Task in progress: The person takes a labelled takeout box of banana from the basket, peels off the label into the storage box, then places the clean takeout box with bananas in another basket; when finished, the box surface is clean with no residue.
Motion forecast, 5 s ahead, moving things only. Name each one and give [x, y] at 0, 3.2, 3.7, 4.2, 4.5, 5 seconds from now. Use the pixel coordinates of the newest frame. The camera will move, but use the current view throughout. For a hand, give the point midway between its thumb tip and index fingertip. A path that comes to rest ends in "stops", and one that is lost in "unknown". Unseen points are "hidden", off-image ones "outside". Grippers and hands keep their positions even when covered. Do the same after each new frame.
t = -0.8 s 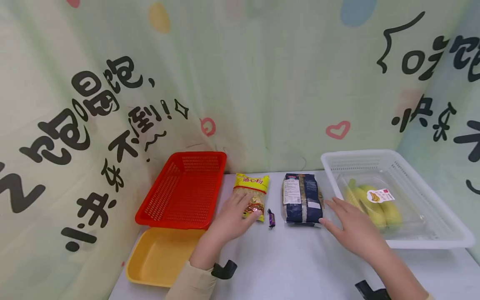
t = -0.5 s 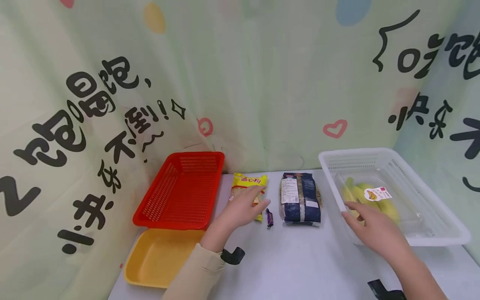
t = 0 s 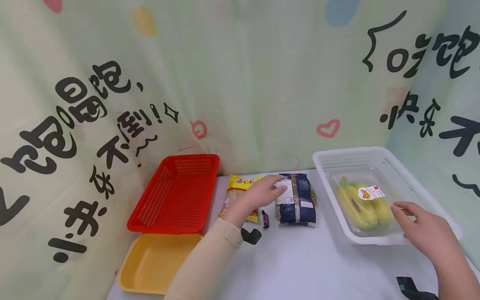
clear plastic box of bananas: [366, 202] [377, 203] [380, 197] [380, 188] [372, 185] [369, 180]
white banana sticker label: [371, 193] [378, 193] [382, 187] [380, 176] [372, 175] [369, 170]
left hand: [292, 182] [343, 175] [345, 169] [340, 159] [335, 158] [333, 154]

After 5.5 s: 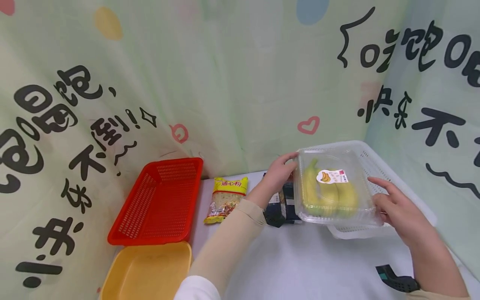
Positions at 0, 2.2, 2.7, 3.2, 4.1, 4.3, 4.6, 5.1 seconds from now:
clear plastic box of bananas: [335, 189] [316, 213] [311, 216] [301, 220] [277, 228] [273, 229] [268, 233] [266, 240]
white banana sticker label: [332, 177] [316, 202] [311, 204] [302, 210] [271, 219] [266, 221] [262, 226] [260, 233]
left hand: [304, 158] [278, 217] [279, 224] [265, 219] [232, 213] [229, 214] [226, 216] [225, 220]
right hand: [374, 184] [352, 176] unknown

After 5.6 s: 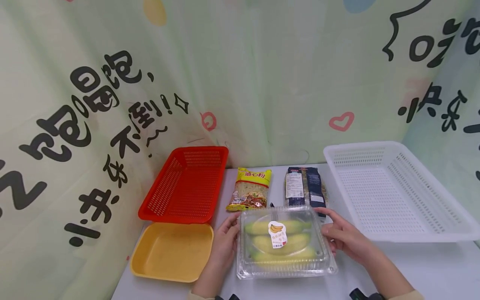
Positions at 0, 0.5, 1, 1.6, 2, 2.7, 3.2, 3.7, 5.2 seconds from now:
left hand: [247, 217] [248, 218] [249, 219] [246, 217] [259, 220] [281, 243] [253, 214] stops
right hand: [322, 217] [319, 220] [319, 222] [319, 221] [319, 220] [320, 220] [321, 218] [312, 238] [291, 251]

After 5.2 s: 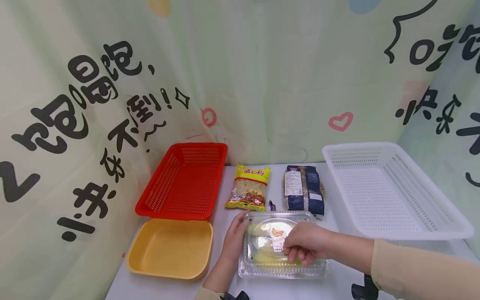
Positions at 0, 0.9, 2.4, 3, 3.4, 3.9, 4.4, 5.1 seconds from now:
white banana sticker label: [278, 238] [278, 237] [276, 233] [276, 218] [275, 220] [280, 218] [281, 218] [275, 214]
right hand: [291, 248] [288, 245] [287, 239] [285, 225] [279, 222] [287, 221] [290, 215] [281, 212]

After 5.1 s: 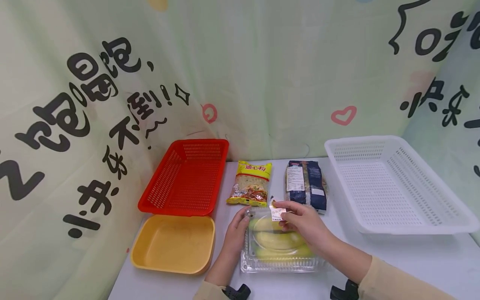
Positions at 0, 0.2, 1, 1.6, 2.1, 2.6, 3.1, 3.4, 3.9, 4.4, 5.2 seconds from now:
white banana sticker label: [277, 210] [277, 209] [266, 205] [268, 206] [269, 207] [268, 209] [260, 208] [246, 208] [217, 213] [193, 224] [179, 232]
left hand: [255, 209] [255, 209] [235, 210] [143, 220] [151, 226] [153, 226] stops
right hand: [283, 208] [282, 208] [273, 204] [273, 205] [274, 206] [273, 206] [265, 207] [253, 208] [224, 212] [201, 223] [187, 232]

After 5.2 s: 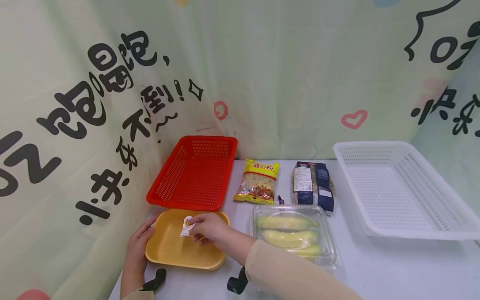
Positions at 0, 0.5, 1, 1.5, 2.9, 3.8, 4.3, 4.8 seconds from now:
white banana sticker label: [187, 226] [188, 225] [188, 227] [190, 226] [191, 229] [191, 232] [191, 236] [193, 230]
right hand: [195, 226] [196, 226] [197, 227] [198, 225] [201, 229] [197, 232] [195, 229] [230, 225]

